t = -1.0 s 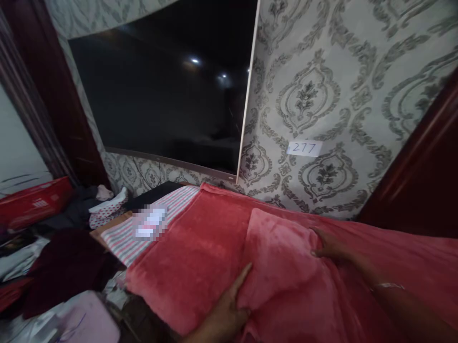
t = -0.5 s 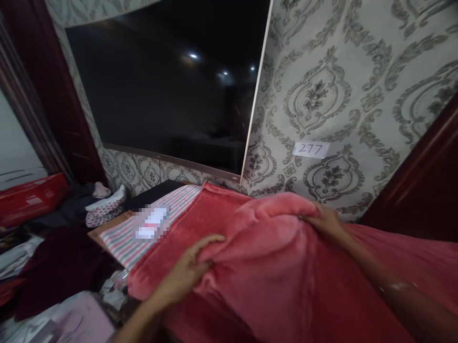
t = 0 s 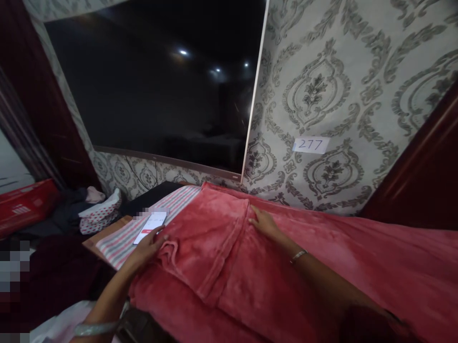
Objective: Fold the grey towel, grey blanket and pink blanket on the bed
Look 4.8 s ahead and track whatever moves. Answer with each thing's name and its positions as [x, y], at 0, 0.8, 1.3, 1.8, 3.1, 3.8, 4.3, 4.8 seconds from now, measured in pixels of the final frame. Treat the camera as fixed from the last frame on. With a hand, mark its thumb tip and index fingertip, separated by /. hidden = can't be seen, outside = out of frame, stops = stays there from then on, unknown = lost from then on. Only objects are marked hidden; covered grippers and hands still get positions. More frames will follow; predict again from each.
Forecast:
pink fleece blanket: [279, 262] [299, 282] [294, 278] [307, 269] [311, 273] [313, 265] [313, 268] [313, 276]
left hand: [168, 236]/[167, 230] [218, 260]/[227, 243] [250, 259]/[247, 249] unknown
right hand: [251, 221]/[249, 208] outside/[334, 320] outside/[396, 334] outside outside/[426, 316] outside outside [449, 258]/[457, 265]

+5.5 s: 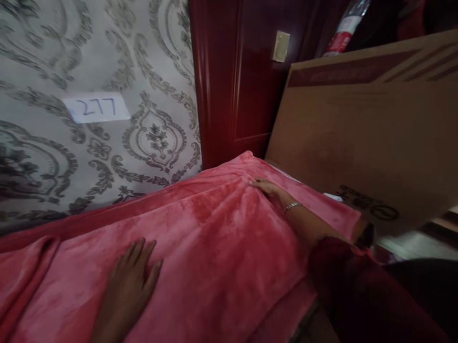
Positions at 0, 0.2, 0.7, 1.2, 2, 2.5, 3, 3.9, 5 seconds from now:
pink fleece blanket: [175, 262] [180, 266] [173, 276] [173, 283] [210, 260] [225, 253] [229, 250] [225, 249] [170, 312]
left hand: [156, 263]/[154, 245] [158, 260]/[154, 242] [158, 258]/[155, 240] [159, 257]/[153, 240] [232, 192]/[229, 194] [240, 178]/[238, 180] [241, 175]/[238, 185] [248, 179]/[245, 179] outside
right hand: [249, 185]/[249, 184] [270, 203]/[267, 198] [302, 227]/[303, 227] [327, 260]/[315, 256] [329, 252]/[320, 265] [332, 255]/[318, 261] [328, 253]/[325, 261] [329, 247]/[333, 253] [332, 224]/[333, 215]

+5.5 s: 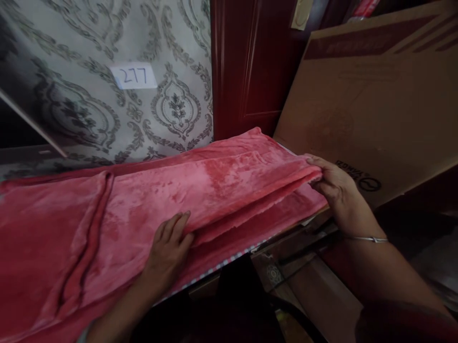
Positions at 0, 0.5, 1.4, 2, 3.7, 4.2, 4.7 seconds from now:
pink fleece blanket: [165, 210] [163, 220] [166, 220] [165, 219] [180, 207] [182, 203] [171, 212]
left hand: [188, 239]/[192, 238] [182, 263]/[193, 258] [181, 267]/[193, 262] [183, 261]/[195, 257] unknown
right hand: [301, 163]/[303, 158] [303, 193]/[306, 186] [298, 198]/[296, 193] [281, 185]/[280, 182] [251, 151]/[252, 154] [274, 164]/[271, 167] [285, 189]/[289, 189]

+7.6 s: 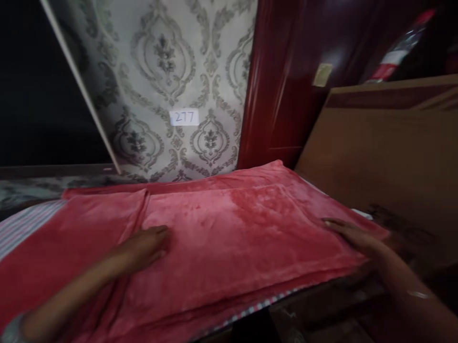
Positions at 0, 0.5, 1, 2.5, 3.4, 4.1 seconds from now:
pink fleece blanket: [208, 248] [212, 239] [215, 231] [217, 224] [211, 231] [211, 231]

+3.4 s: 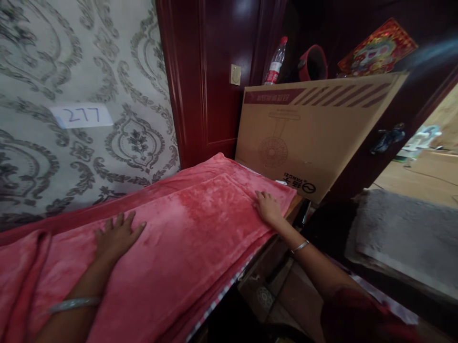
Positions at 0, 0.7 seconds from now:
right hand: [254, 203]/[254, 194] [245, 254]/[236, 235]

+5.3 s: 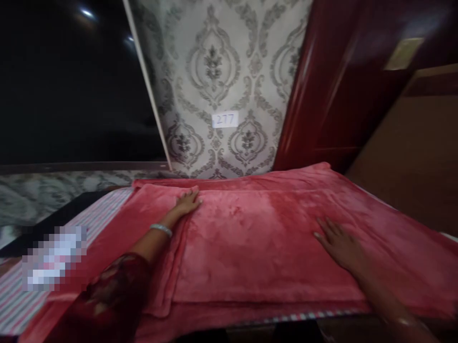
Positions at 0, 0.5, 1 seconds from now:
pink fleece blanket: [229, 248] [229, 248] [245, 226]
left hand: [203, 202]/[199, 192] [235, 231]/[237, 215] [233, 230]/[235, 214]
right hand: [315, 234]/[313, 220] [379, 231]/[380, 223] [376, 243]/[383, 245]

